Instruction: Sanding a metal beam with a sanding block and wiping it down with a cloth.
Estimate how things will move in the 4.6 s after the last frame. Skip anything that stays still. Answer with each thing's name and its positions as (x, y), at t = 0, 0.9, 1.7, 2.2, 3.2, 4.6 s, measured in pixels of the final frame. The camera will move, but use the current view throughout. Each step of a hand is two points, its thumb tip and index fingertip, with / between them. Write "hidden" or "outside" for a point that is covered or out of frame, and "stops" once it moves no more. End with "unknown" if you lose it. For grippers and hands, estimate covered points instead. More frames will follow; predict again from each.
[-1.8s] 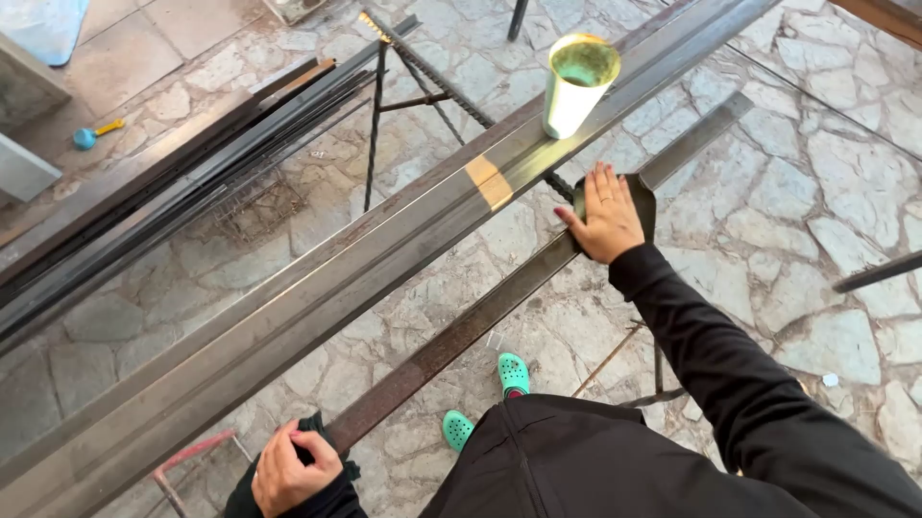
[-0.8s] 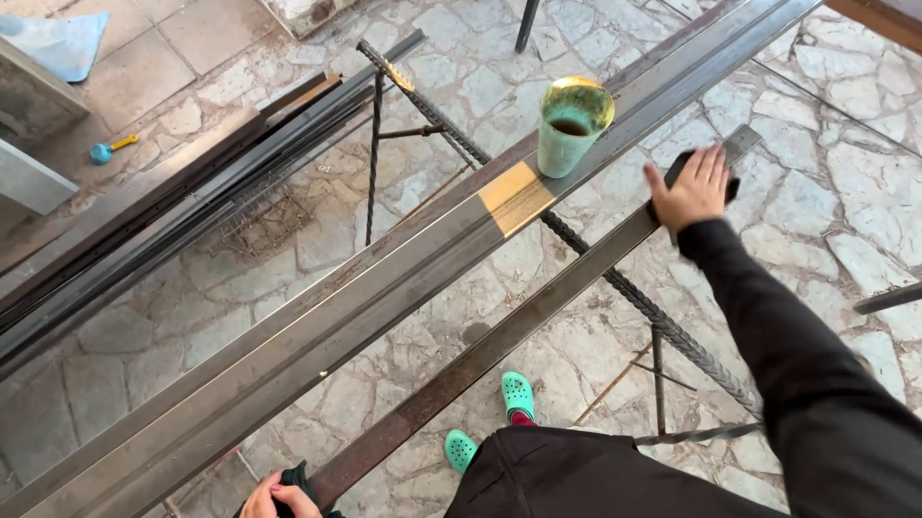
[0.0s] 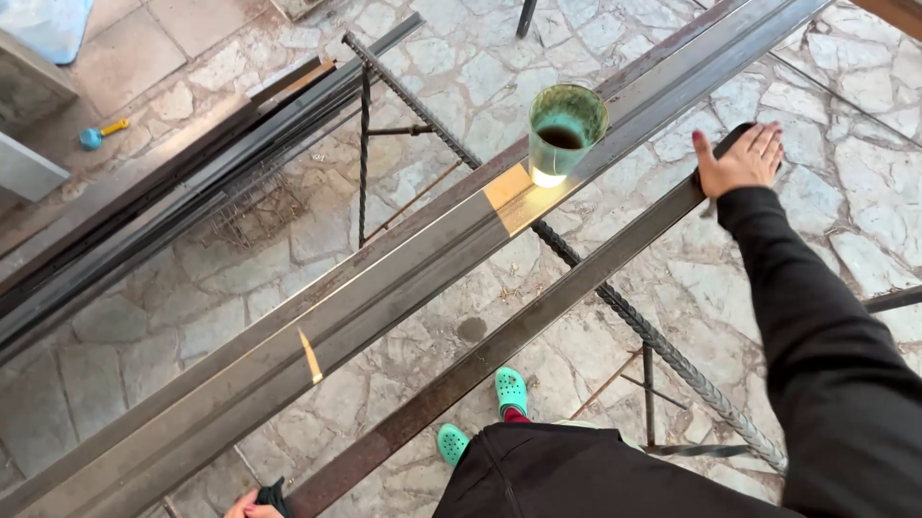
dark sanding pad: (735, 158) (672, 216) (542, 336) (529, 324) (504, 356) (451, 395)
dark green cloth: (271, 499) outside outside outside outside outside
left hand: (246, 498)/(257, 482) (239, 509)/(248, 492) outside/(245, 508) outside/(249, 508) outside/(248, 509) (240, 514)/(250, 501)
right hand: (697, 129)/(765, 122) (616, 190)/(676, 170) (473, 346)/(533, 288) (458, 324)/(517, 275) (441, 366)/(484, 310) (383, 431)/(421, 341)

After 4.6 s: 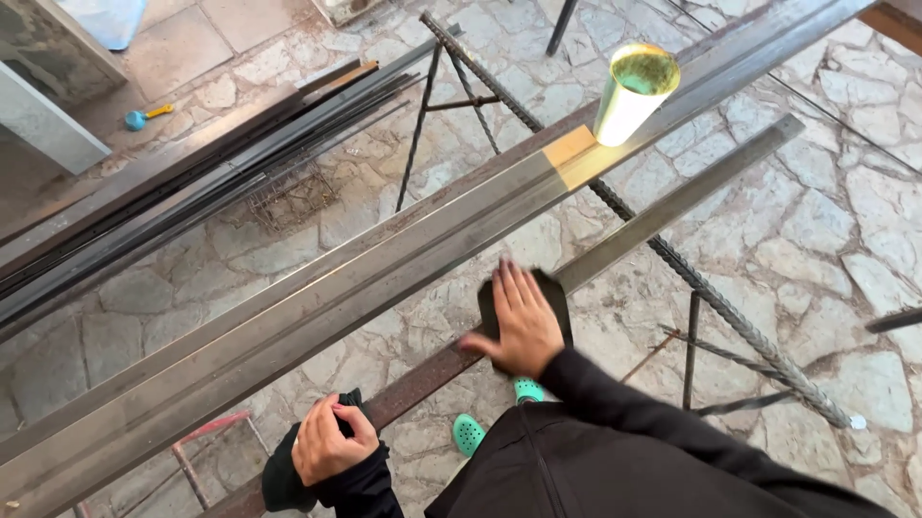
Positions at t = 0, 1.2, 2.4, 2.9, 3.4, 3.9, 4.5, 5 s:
dark sanding pad: (524, 317) (563, 300) (564, 307) (520, 328) (563, 308) (550, 294) (565, 296) (547, 314)
right hand: (460, 345)/(496, 268) (502, 315)/(542, 253) (513, 330)/(543, 262) (465, 368)/(488, 282) (512, 344)/(540, 266) (488, 323)/(523, 250) (504, 317)/(543, 246) (495, 350)/(520, 271)

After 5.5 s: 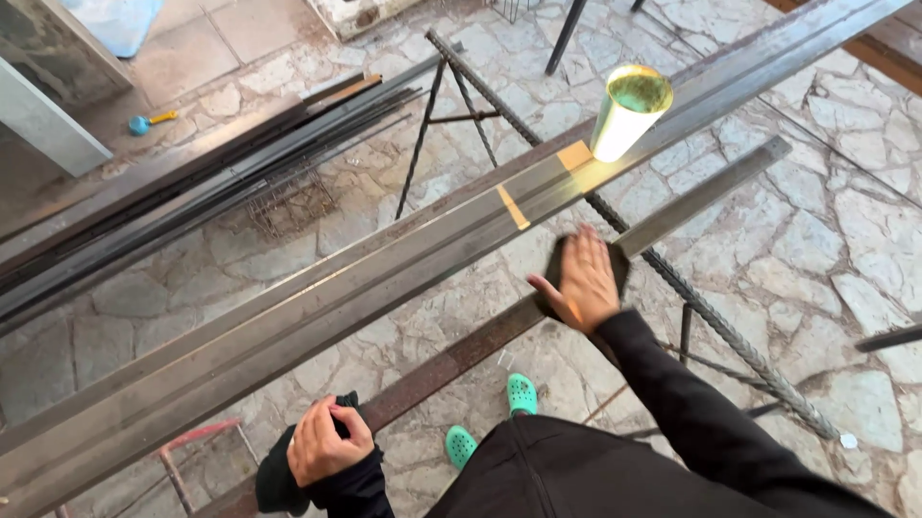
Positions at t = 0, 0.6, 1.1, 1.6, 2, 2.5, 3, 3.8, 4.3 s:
dark sanding pad: (585, 276) (580, 298) (578, 266) (584, 302) (597, 277) (586, 274) (579, 298) (560, 305) (537, 300)
right hand: (530, 276)/(572, 232) (523, 314)/(559, 256) (516, 267)/(573, 219) (541, 321)/(581, 261) (558, 287)/(601, 237) (527, 281)/(577, 230) (525, 308)/(570, 255) (502, 341)/(537, 269) (490, 336)/(521, 266)

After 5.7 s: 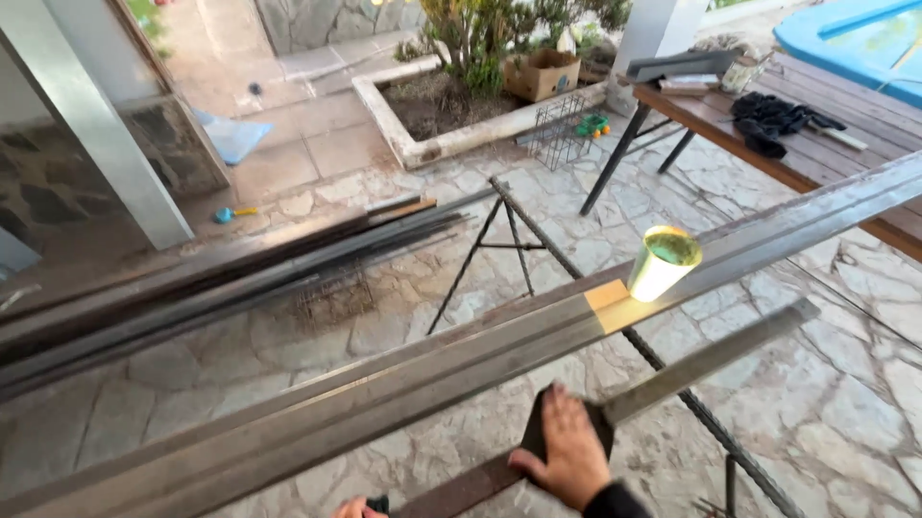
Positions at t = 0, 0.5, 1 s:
dark sanding pad: (566, 432) (584, 434) (608, 420)
right hand: (509, 458)/(547, 393) (529, 468)/(567, 401) (552, 429)/(591, 376)

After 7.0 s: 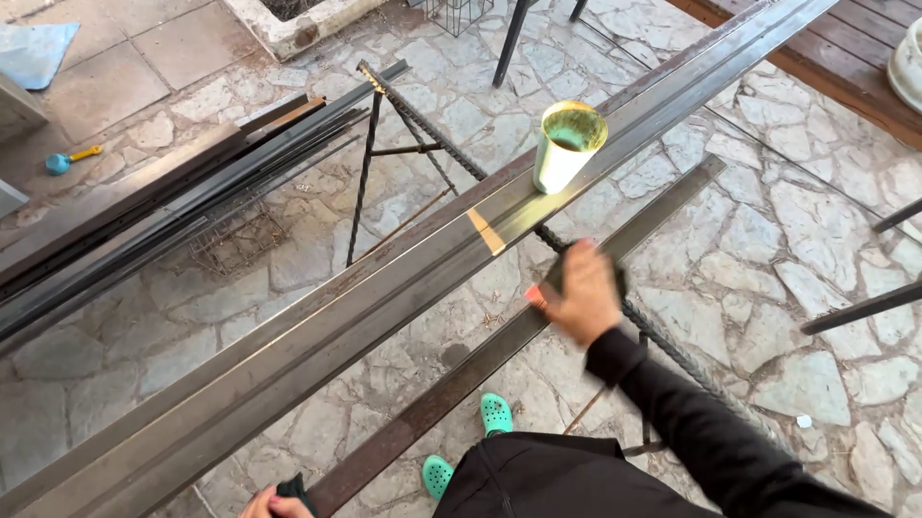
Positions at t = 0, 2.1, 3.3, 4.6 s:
dark sanding pad: (583, 285) (513, 338) stops
right hand: (540, 287)/(576, 239) (629, 420)/(550, 329) (669, 171)/(688, 157) (653, 178)/(679, 160)

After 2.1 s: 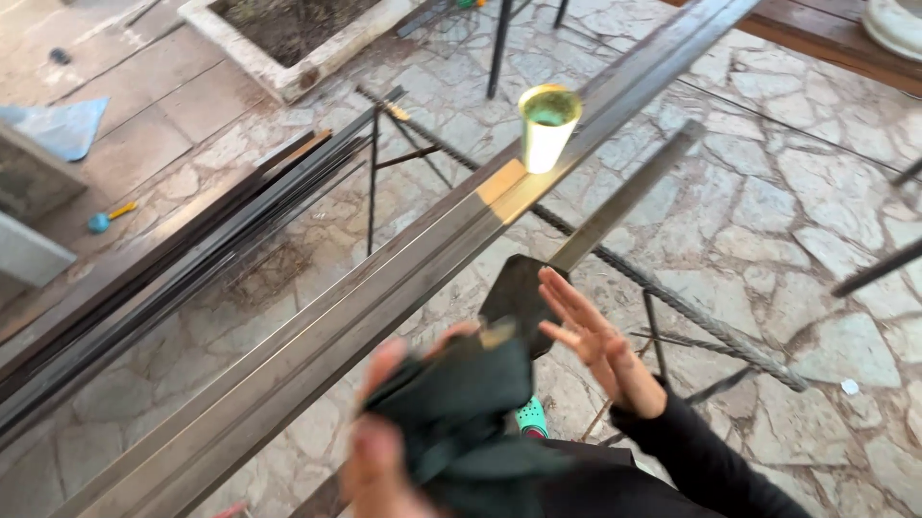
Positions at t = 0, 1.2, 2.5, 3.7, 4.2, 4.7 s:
dark sanding pad: (520, 302) (520, 302) (520, 302) (520, 302) (520, 302) (527, 323)
dark green cloth: hidden (669, 145) (666, 136) (648, 192) (371, 450) (287, 480)
right hand: (619, 336)/(547, 279) (654, 142)/(672, 128) (641, 152)/(664, 131) (666, 176)/(646, 171) (418, 435)/(392, 412) (480, 309)/(517, 258)

